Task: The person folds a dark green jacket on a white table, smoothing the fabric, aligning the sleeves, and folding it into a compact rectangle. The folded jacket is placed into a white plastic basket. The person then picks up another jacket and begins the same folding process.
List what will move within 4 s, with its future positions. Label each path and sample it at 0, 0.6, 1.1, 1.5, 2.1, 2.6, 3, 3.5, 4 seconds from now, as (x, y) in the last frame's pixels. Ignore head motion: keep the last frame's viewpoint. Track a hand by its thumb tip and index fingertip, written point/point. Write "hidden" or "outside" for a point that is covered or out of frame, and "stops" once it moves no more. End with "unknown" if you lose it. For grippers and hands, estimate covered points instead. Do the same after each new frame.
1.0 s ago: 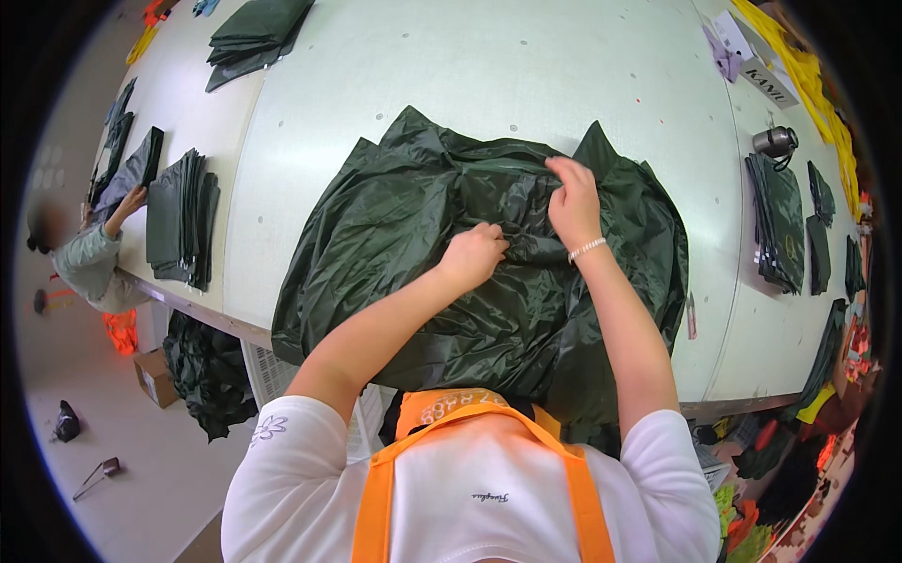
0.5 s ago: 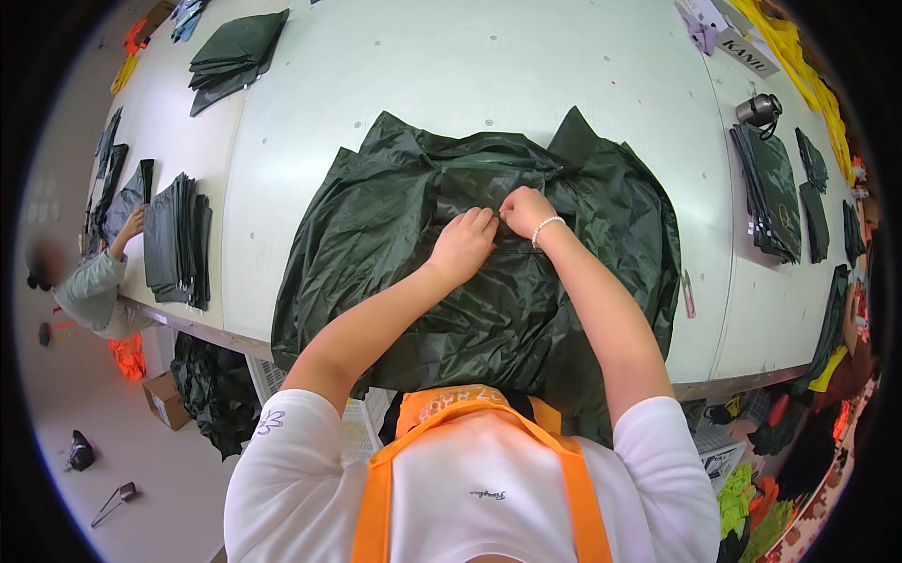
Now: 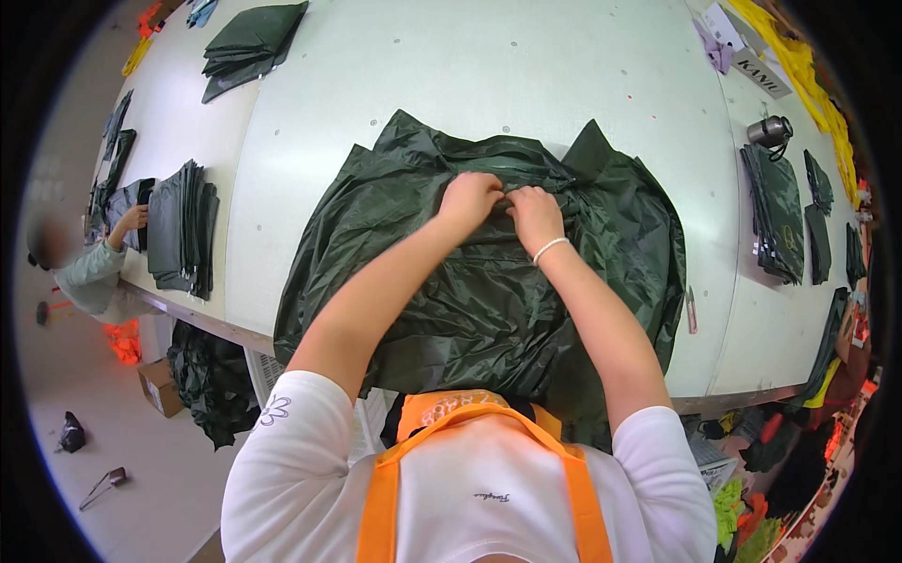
dark green jacket: (486, 274) (490, 264) (496, 261) (488, 262) (511, 262) (516, 258) (520, 261) (517, 269) (494, 283)
small pink thread snips: (691, 310) (691, 310) (691, 310) (691, 310) (691, 310) (691, 310) (691, 310) (691, 310) (692, 259)
left hand: (497, 195)/(495, 186) (488, 152)/(483, 138) (472, 150)/(487, 134) (534, 186)/(539, 149) (561, 182)/(562, 150) (578, 169)/(564, 162) (514, 144)/(505, 143) (400, 183)/(373, 176) (404, 175)/(400, 169)
right hand: (510, 213)/(510, 199) (514, 188)/(513, 178) (511, 148)/(523, 147) (551, 149)/(555, 151) (584, 167)/(586, 153) (585, 162)/(591, 150) (612, 159)/(615, 158) (698, 296)/(702, 284) (689, 257)/(695, 249)

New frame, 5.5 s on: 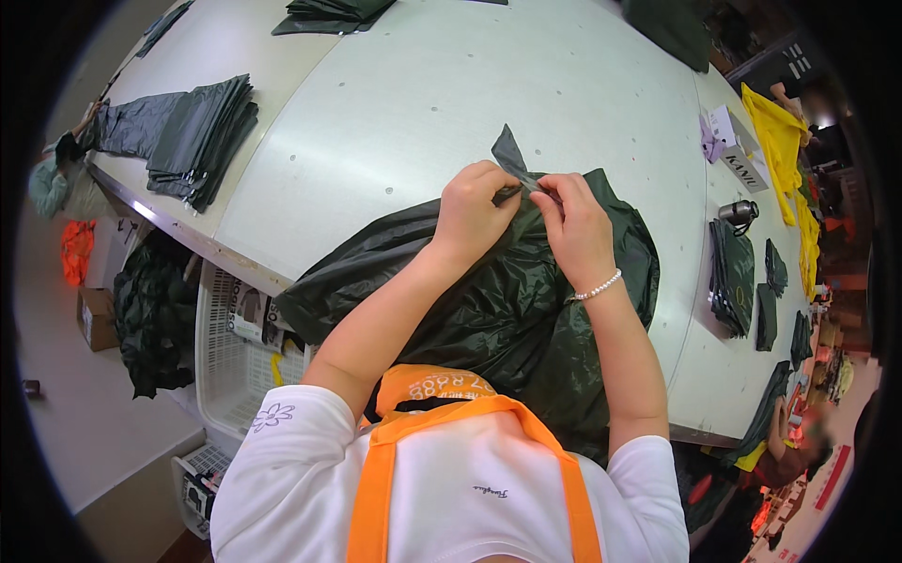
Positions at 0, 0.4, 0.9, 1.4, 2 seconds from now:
dark green jacket: (500, 296) (507, 294) (542, 271) (569, 269) (514, 271)
small pink thread snips: (537, 189) (592, 192) (680, 258) (694, 265) (704, 356)
left hand: (513, 191)/(512, 184) (507, 177)/(502, 171) (509, 170)/(505, 133) (591, 259)/(580, 232) (606, 274)/(572, 271)
right hand: (536, 194)/(547, 189) (570, 199)/(580, 196) (650, 254)/(652, 252) (668, 273)/(671, 269) (568, 310)/(573, 294)

